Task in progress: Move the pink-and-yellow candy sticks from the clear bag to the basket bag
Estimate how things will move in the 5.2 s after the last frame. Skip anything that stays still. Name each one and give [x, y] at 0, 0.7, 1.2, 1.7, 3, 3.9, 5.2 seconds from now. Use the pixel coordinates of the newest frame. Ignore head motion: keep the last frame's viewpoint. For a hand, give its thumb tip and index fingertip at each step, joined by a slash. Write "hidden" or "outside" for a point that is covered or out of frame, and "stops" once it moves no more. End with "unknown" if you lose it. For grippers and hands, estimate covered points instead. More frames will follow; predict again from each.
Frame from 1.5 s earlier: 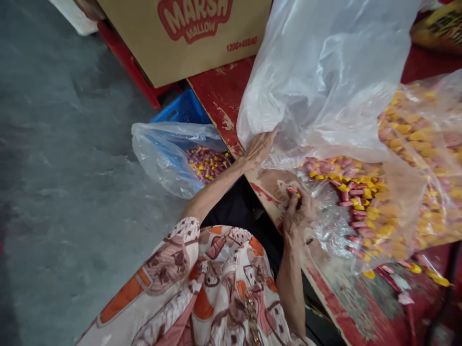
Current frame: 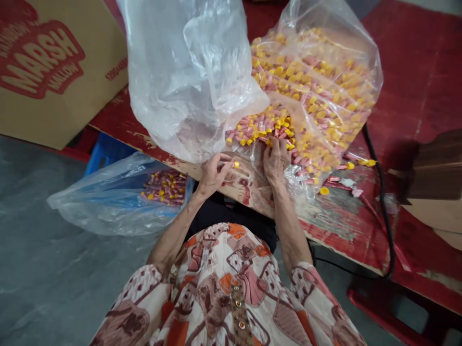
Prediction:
left hand: [232, 162]/[229, 162] [172, 162]/[177, 161] unknown
right hand: [269, 147]/[267, 138] [238, 160]/[237, 165] [240, 157]/[240, 162] [237, 155]/[237, 163] [287, 149]/[271, 138] [290, 153]/[277, 144] [269, 143]/[268, 139]

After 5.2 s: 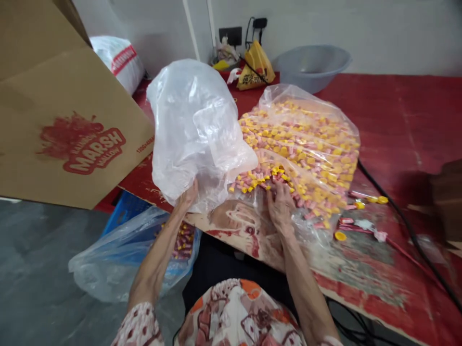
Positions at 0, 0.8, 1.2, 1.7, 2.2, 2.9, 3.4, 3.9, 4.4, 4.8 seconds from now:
pink-and-yellow candy stick: hidden [268, 196] [246, 211] hidden hidden hidden hidden hidden hidden hidden
pink-and-yellow candy stick: hidden hidden hidden hidden hidden [243, 210] [242, 209] [249, 203] [247, 204] [254, 205]
left hand: [199, 178]/[200, 177] [232, 197]/[229, 194] [243, 207]/[239, 206] [247, 215]/[252, 209] [249, 217]/[257, 208] [174, 227]/[179, 221] [212, 161]/[211, 149] [209, 175]/[209, 167] [205, 192]/[208, 186] [212, 196]/[211, 189]
right hand: [270, 189]/[269, 184] [266, 196]/[263, 192] [243, 214]/[244, 205] [275, 193]/[274, 186] [274, 200]/[271, 189] [238, 213]/[239, 210] [239, 211]/[237, 209] [246, 205]/[245, 205] [245, 206]/[246, 207] [251, 205]/[253, 206]

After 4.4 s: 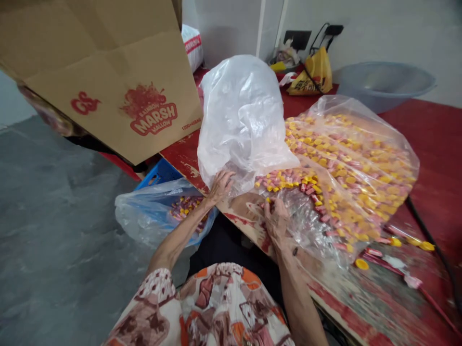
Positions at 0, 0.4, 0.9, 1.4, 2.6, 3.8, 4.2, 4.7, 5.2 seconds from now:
left hand: [231, 179]/[235, 174] [237, 184]/[238, 177] [261, 198]/[259, 197] [263, 204]/[263, 204] [267, 201]/[263, 204] [264, 211]/[268, 210] [261, 208]/[263, 209] [250, 208]/[256, 204] [226, 185]/[227, 173]
right hand: [268, 201]/[267, 203] [274, 203]/[273, 204] [275, 196]/[268, 200] [295, 205]/[281, 206] [287, 190]/[283, 190] unknown

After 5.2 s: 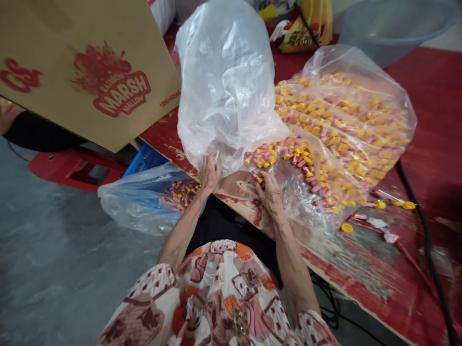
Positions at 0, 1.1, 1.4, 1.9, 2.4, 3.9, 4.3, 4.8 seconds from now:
left hand: [215, 166]/[215, 154] [250, 178]/[251, 179] [257, 182]/[257, 183] [262, 186]/[262, 187] [259, 185]/[261, 187] [191, 188]/[194, 184] [225, 155]/[223, 148] [225, 153]/[224, 147]
right hand: [257, 181]/[255, 175] [262, 179]/[264, 179] [291, 169]/[290, 164] [300, 165]/[298, 161] [288, 168]/[286, 161] [261, 178]/[262, 181] [259, 178]/[260, 182] [256, 175]/[257, 178]

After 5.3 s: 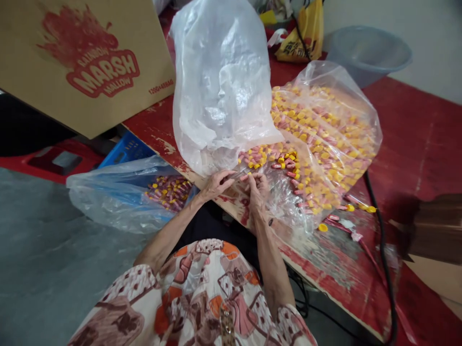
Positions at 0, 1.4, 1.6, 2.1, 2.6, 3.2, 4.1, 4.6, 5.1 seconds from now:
left hand: [232, 179]/[236, 174] [246, 181]/[244, 181] [246, 184]/[245, 184] [218, 155]/[220, 153] [217, 133]/[219, 130] [217, 152]/[220, 145] [213, 140]/[216, 135] [218, 155]/[216, 150] unknown
right hand: [251, 173]/[250, 180] [262, 166]/[262, 164] [255, 163]/[259, 156] [268, 166]/[266, 166] [269, 166]/[266, 165] [261, 175]/[260, 174] [247, 181]/[242, 179] [252, 180]/[248, 176] [258, 175]/[256, 174]

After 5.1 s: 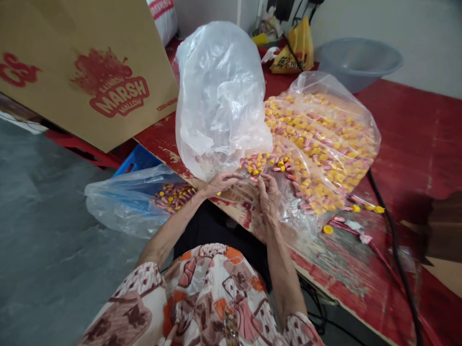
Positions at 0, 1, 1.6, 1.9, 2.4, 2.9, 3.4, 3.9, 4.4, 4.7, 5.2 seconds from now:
pink-and-yellow candy stick: [254, 180] [247, 181] hidden hidden hidden hidden hidden hidden [242, 195] [243, 193] hidden
right hand: [258, 178]/[256, 178] [252, 183]/[248, 177] [275, 181]/[271, 179] [275, 184]/[271, 180] [274, 184]/[273, 182] [274, 185]/[272, 182] [259, 176]/[258, 172] [258, 179]/[257, 176] [255, 183]/[257, 184] [252, 185]/[252, 183] [257, 185]/[257, 182]

